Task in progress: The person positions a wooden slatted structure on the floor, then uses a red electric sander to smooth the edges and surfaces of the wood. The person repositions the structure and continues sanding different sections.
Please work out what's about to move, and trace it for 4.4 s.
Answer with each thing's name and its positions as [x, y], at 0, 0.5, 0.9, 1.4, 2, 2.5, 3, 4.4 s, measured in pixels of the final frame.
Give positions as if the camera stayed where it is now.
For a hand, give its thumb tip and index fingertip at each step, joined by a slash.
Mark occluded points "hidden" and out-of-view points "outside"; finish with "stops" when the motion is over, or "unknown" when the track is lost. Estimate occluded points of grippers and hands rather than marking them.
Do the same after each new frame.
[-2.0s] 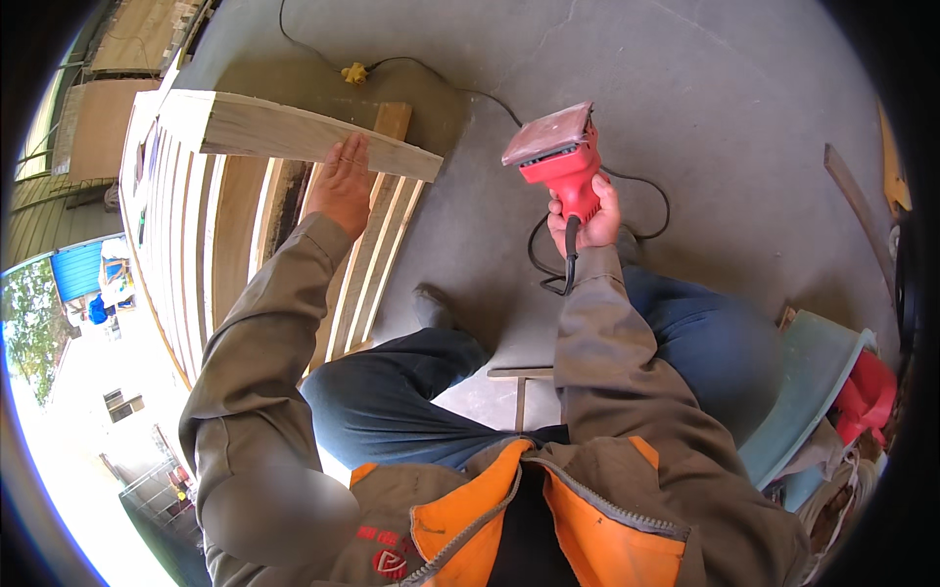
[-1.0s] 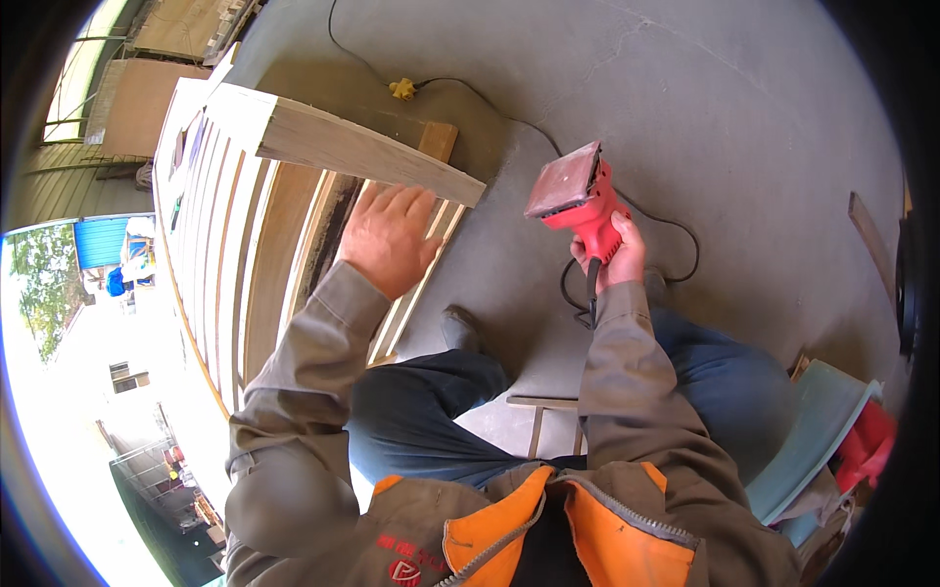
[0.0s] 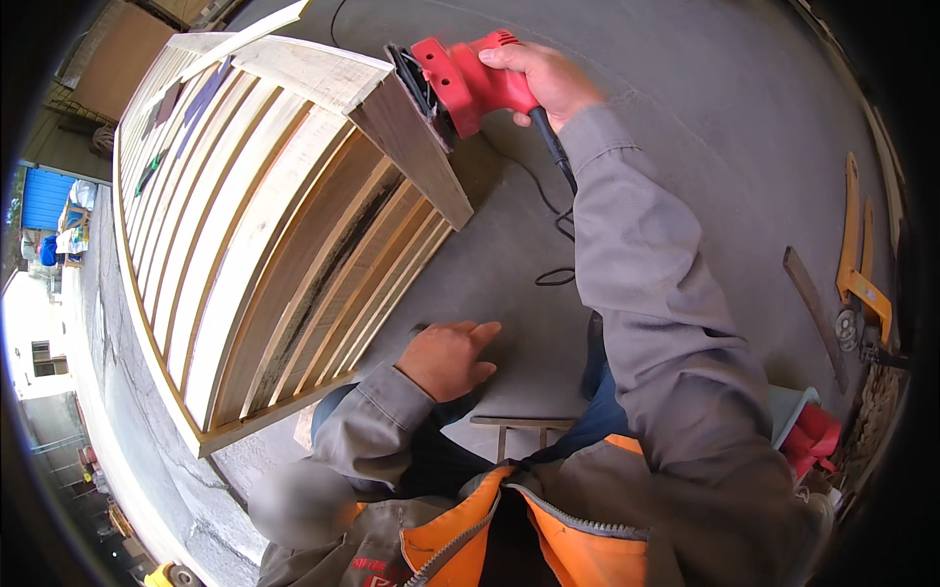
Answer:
red electric sander: [463, 82] [482, 176] [473, 154] [434, 53] [480, 179] [492, 199] [471, 153] [500, 198]
left hand: [485, 369]/[492, 327] [501, 367]/[512, 322] [506, 361]/[514, 318] [496, 365]/[503, 322] [491, 377]/[502, 331] [499, 370]/[508, 322] [505, 375]/[514, 327] [500, 402]/[510, 355]
right hand: [484, 57]/[478, 65] [493, 157]/[493, 161] [489, 131]/[484, 134] [452, 23]/[442, 39] [489, 161]/[485, 162] [498, 181]/[497, 187] [484, 134]/[478, 139] [521, 185]/[515, 189]

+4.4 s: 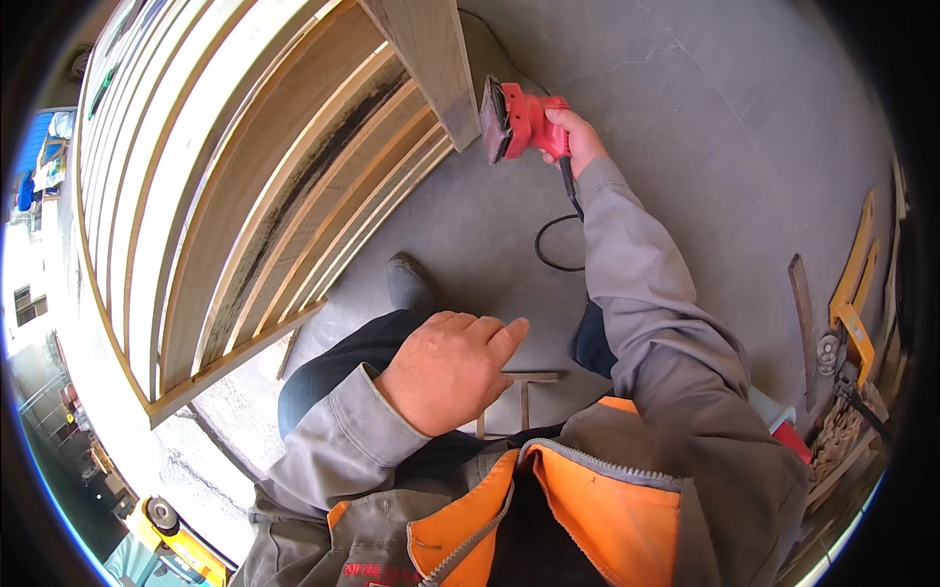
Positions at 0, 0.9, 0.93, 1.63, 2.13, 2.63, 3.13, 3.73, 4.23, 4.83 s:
red electric sander: [520, 122] [499, 165] [499, 166] [491, 163] [471, 189] [482, 151] [484, 81] [450, 6] [496, 112] [494, 151]
left hand: [500, 382]/[520, 326] [487, 363]/[504, 306] [488, 362]/[504, 305] [489, 364]/[507, 305] [496, 380]/[514, 322] [490, 384]/[508, 330] [487, 374]/[504, 318] [482, 370]/[496, 317] [485, 389]/[500, 333] [485, 391]/[501, 339]
right hand: [548, 112]/[539, 114] [522, 168]/[511, 168] [523, 167]/[512, 168] [517, 168]/[508, 169] [497, 191]/[489, 191] [491, 171]/[508, 154] [494, 119]/[543, 83] [464, 57]/outside [497, 140]/[540, 112] [494, 169]/[522, 146]

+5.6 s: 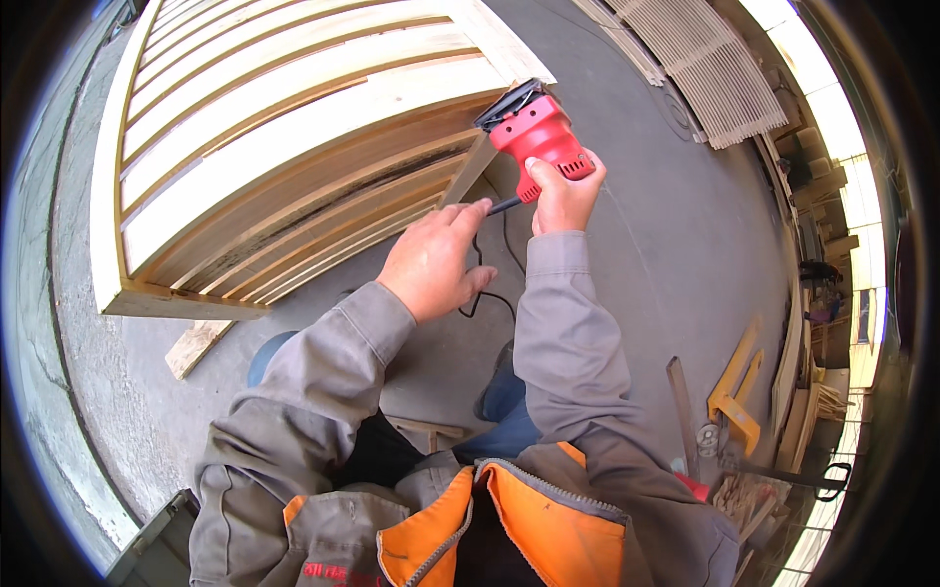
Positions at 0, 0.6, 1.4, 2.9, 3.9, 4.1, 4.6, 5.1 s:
red electric sander: [535, 135] [503, 175] [474, 222] [499, 234] [495, 151] stops
left hand: [489, 273]/[487, 208] [520, 196]/[516, 203] [494, 227]/[489, 237] [463, 246]/[490, 247] [461, 135]/[471, 141] [458, 134]/[467, 142] [461, 147]/[473, 150] [459, 136]/[467, 141]
right hand: [534, 159]/[576, 149] [490, 192]/[533, 191] [472, 233]/[501, 233] [467, 303]/[509, 280] [452, 206]/[488, 206] [450, 207]/[484, 209] [446, 217]/[480, 211] [447, 210]/[482, 195]

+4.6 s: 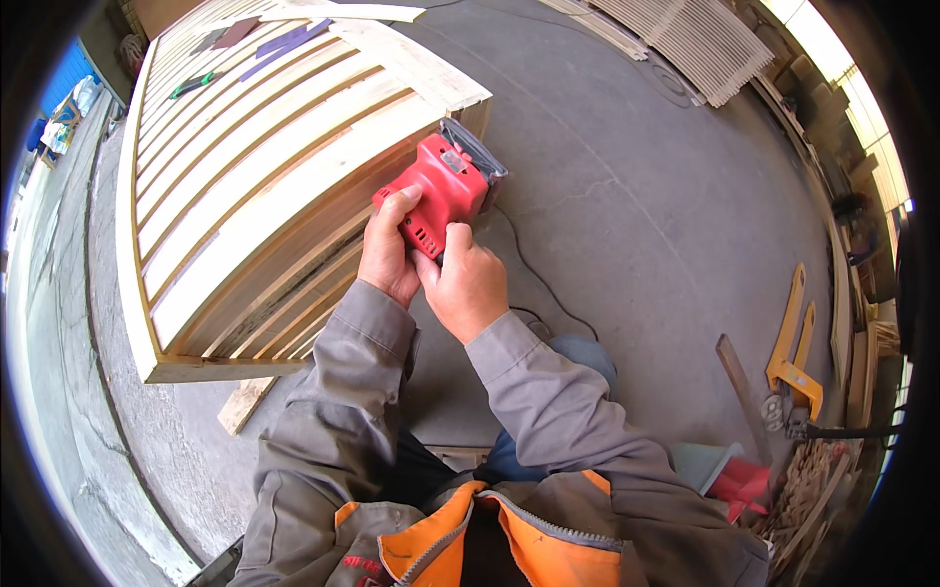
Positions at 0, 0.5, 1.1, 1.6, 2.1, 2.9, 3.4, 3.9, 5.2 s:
red electric sander: [445, 183] [442, 178] [439, 172] [435, 169] [438, 172] [440, 178] [440, 185] [440, 193] [444, 204]
left hand: [409, 186]/[429, 183] [405, 176]/[420, 177] [399, 168]/[415, 171] [392, 163]/[415, 166] [395, 166]/[412, 168] [402, 175]/[417, 177] [404, 183]/[417, 184] [407, 190]/[419, 190] [414, 201]/[424, 197]
right hand: [416, 253]/[447, 240] [415, 247]/[444, 225] [410, 245]/[439, 219] [406, 242]/[437, 217] [408, 243]/[438, 219] [413, 247]/[441, 225] [415, 251]/[443, 228] [417, 255]/[442, 234] [422, 263]/[446, 243]

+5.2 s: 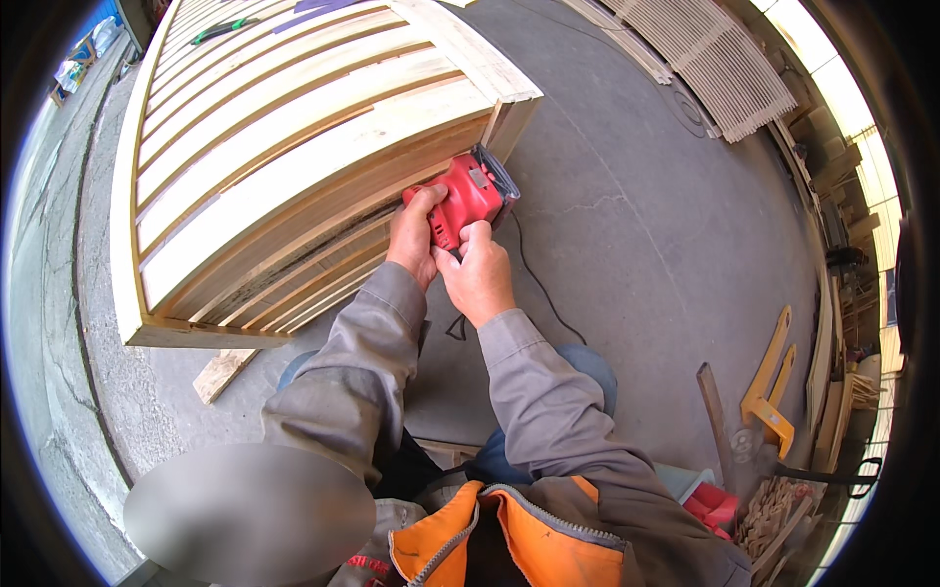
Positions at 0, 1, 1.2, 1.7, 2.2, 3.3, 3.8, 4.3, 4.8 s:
red electric sander: [467, 195] [459, 199] [459, 204] [457, 207] [457, 210] [451, 223] [457, 209] [464, 194] [471, 176]
left hand: [437, 188]/[445, 185] [436, 196]/[443, 194] [437, 199]/[444, 197] [435, 202]/[441, 200] [432, 206]/[437, 203] [429, 223]/[431, 217] [433, 210]/[438, 202] [434, 194]/[443, 188] [438, 171]/[449, 170]
right hand: [436, 251]/[463, 235] [437, 252]/[459, 240] [438, 255]/[460, 243] [433, 258]/[457, 245] [433, 262]/[456, 248] [430, 269]/[450, 259] [435, 261]/[455, 249] [435, 254]/[459, 240] [436, 241]/[464, 228]

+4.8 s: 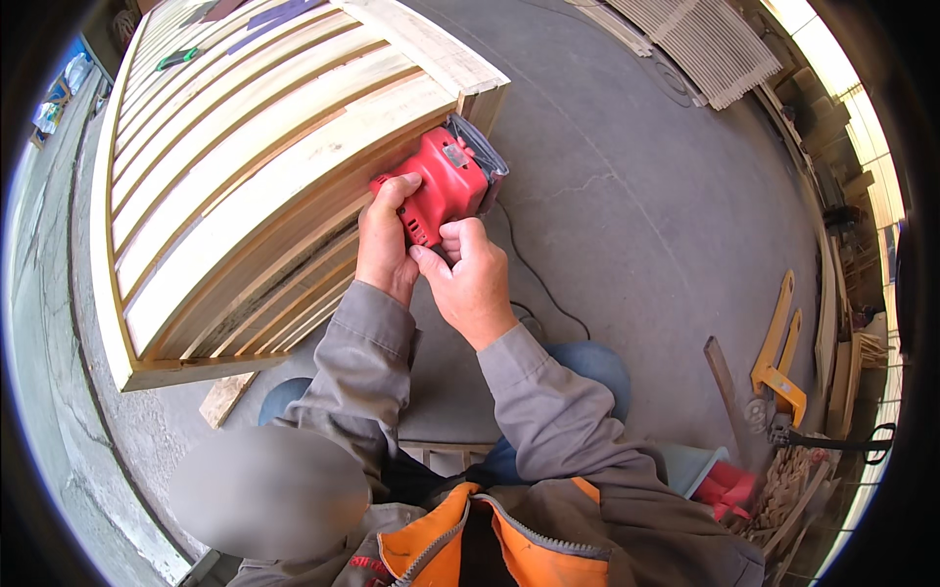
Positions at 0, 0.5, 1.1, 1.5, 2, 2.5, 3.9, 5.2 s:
red electric sander: [445, 178] [447, 168] [452, 196] [450, 202] [455, 204] [420, 208] [452, 173] [453, 154]
left hand: [409, 176]/[422, 173] [409, 166]/[422, 161] [421, 201]/[427, 189] [436, 232]/[407, 199] [469, 248]/[407, 200] [428, 254]/[375, 208] [448, 209]/[391, 174] [444, 194]/[389, 150]
right hand: [415, 250]/[442, 233] [416, 242]/[445, 229] [424, 266]/[452, 249] [448, 247]/[441, 237] [470, 238]/[433, 219] [399, 256]/[416, 219] [457, 196]/[428, 194] [463, 177]/[427, 180]

